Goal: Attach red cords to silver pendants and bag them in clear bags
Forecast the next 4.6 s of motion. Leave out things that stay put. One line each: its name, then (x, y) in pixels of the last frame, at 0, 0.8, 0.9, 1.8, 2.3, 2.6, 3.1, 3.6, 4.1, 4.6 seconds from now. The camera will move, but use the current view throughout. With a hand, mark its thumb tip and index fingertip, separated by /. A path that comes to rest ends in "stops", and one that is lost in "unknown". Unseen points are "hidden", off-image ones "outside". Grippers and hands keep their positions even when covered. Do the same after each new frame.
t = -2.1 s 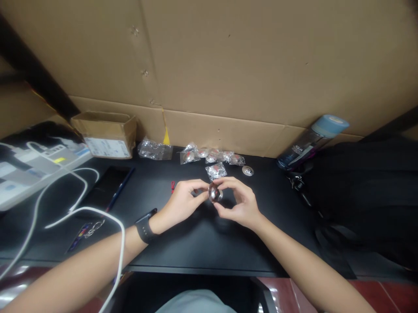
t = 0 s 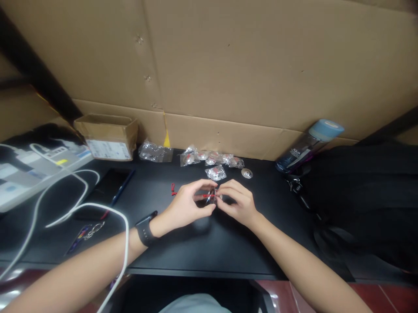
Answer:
round silver pendant: (211, 197) (213, 195) (213, 195) (228, 192) (228, 192) (228, 192) (228, 191) (228, 192) (227, 182) (215, 189)
round silver pendant with red cord: (217, 197) (217, 197) (217, 197) (217, 197) (217, 197) (217, 197) (217, 197) (220, 198) (213, 183) (212, 193)
short red cord: (209, 197) (219, 194) (221, 194) (233, 188) (234, 187) (234, 188) (233, 189) (232, 191) (231, 184) (219, 189)
small clear plastic bag: (156, 153) (156, 153) (156, 153) (160, 154) (159, 153) (164, 163) (177, 170) (185, 175) stops
left hand: (214, 206)/(218, 187) (214, 205)/(217, 187) (214, 205)/(218, 186) (160, 162)/(165, 152) (166, 163)/(165, 157) (167, 170)/(170, 165) (177, 173)/(183, 169) (212, 195)/(221, 191) (208, 182)/(208, 183) (216, 190)/(216, 189)
right hand: (219, 197)/(215, 196) (227, 195)/(226, 197) (228, 195)/(228, 195) (234, 191)/(231, 188) (233, 190)/(230, 190) (233, 190)/(230, 190) (233, 191)/(230, 191) (232, 191)/(231, 192) (234, 183)/(234, 187) (221, 194)/(218, 196)

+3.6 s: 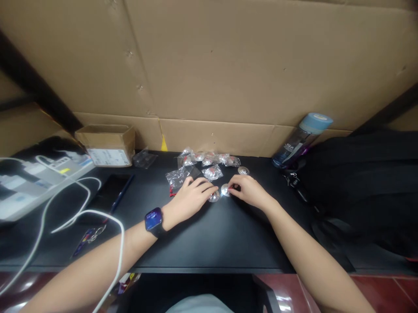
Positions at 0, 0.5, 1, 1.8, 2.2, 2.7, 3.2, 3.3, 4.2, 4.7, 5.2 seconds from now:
round silver pendant: (225, 190) (221, 180) (209, 187) (210, 190) (211, 193) (211, 194) (216, 188) (216, 188) (220, 181) (213, 193) (215, 192)
round silver pendant with red cord: (214, 196) (206, 180) (207, 189) (209, 191) (210, 193) (210, 194) (215, 189) (215, 189) (218, 182) (212, 194) (214, 194)
short red cord: (229, 190) (226, 182) (213, 187) (216, 192) (217, 194) (220, 191) (222, 189) (222, 189) (226, 183) (219, 190) (220, 190)
small clear plastic bag: (182, 177) (182, 177) (182, 177) (182, 177) (182, 177) (182, 177) (187, 174) (188, 174) (189, 173) (184, 174) (184, 174)
left hand: (209, 195)/(218, 190) (204, 182)/(204, 182) (211, 188)/(211, 187) (209, 189)/(210, 189) (209, 190)/(209, 188) (210, 191)/(213, 190) (188, 181)/(181, 164) (190, 182)/(183, 166) (191, 174)/(191, 171) (208, 193)/(212, 190) (208, 197)/(213, 194)
right hand: (229, 190)/(229, 191) (229, 181)/(229, 184) (215, 192)/(212, 193) (219, 194)/(207, 186) (216, 203)/(207, 187) (216, 202)/(206, 188) (220, 196)/(212, 183) (221, 196)/(212, 184) (222, 188)/(219, 171) (214, 196)/(215, 176) (215, 195)/(223, 180)

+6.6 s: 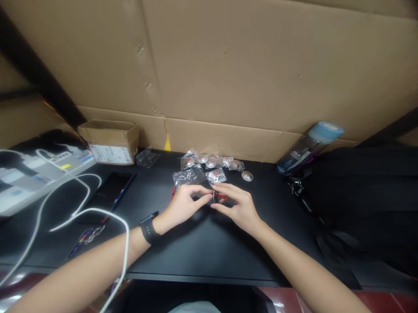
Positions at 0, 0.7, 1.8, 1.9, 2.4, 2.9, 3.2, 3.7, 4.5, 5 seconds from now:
round silver pendant: (214, 197) (221, 192) (225, 201) (226, 203) (228, 211) (218, 211) (215, 213) (215, 213) (212, 212) (213, 203)
round silver pendant with red cord: (213, 197) (220, 192) (223, 201) (225, 204) (226, 211) (217, 212) hidden hidden hidden hidden
short red cord: (221, 200) (227, 191) (228, 202) (230, 204) (227, 210) (221, 212) (217, 213) (217, 215) (214, 213) (216, 204)
small clear plastic bag: (189, 177) (196, 178) (213, 216) (213, 218) (209, 223) (204, 225) (203, 226) (204, 220) (203, 218) (205, 210)
left hand: (211, 194)/(213, 195) (192, 186)/(191, 168) (209, 202)/(218, 200) (207, 204)/(220, 202) (211, 208)/(215, 210) (211, 205)/(211, 207) (210, 205)/(211, 207) (210, 202)/(209, 205) (209, 202)/(209, 205) (208, 195)/(208, 197)
right hand: (214, 206)/(212, 187) (220, 200)/(218, 184) (227, 211)/(220, 202) (228, 212)/(221, 204) (227, 221)/(223, 210) (218, 225)/(215, 211) (219, 218)/(213, 212) (217, 212)/(219, 204) (214, 210)/(219, 205) (222, 200)/(221, 191)

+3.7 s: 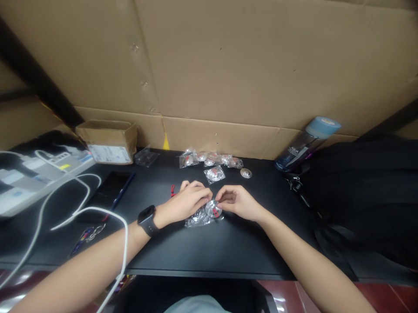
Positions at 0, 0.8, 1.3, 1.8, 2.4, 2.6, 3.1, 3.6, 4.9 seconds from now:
round silver pendant: (214, 210) (211, 209) (212, 200) (216, 195) (211, 193) (212, 192) (212, 196) stops
short red cord: (216, 211) (213, 210) (215, 201) (216, 195) (210, 194) (211, 194) (212, 197) (217, 196) hidden
small clear plastic bag: (203, 217) (201, 215) (204, 207) (211, 204) (211, 193) (212, 193) (212, 196) stops
left hand: (209, 199)/(209, 202) (208, 199)/(208, 202) (207, 192)/(207, 194) (208, 190)/(209, 191) (207, 188)/(208, 189) (205, 187)/(207, 186) (206, 190)/(205, 175) (203, 189)/(209, 190) (205, 202)/(212, 203)
right hand: (216, 209)/(218, 201) (213, 206)/(218, 202) (220, 197)/(219, 189) (224, 191)/(222, 181) (223, 198)/(224, 173) (219, 194)/(220, 178) (220, 192)/(221, 179) (224, 191)/(218, 193) (226, 196)/(218, 199)

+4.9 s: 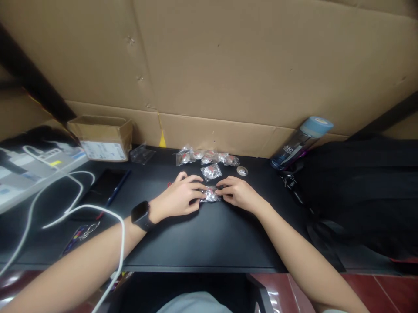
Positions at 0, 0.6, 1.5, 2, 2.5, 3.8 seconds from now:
round silver pendant: (210, 195) (211, 194) (211, 195) (210, 194) (211, 195) (202, 152)
small clear plastic bag: (210, 195) (209, 194) (210, 195) (207, 194) (209, 194) (199, 151)
left hand: (202, 199)/(209, 200) (211, 199)/(208, 195) (205, 200)/(207, 190) (206, 204)/(207, 187) (193, 182)/(194, 176) (179, 184)/(182, 183)
right hand: (223, 193)/(215, 196) (213, 200)/(218, 198) (217, 202)/(213, 188) (214, 204)/(208, 186) (214, 202)/(209, 189) (202, 156)/(201, 148)

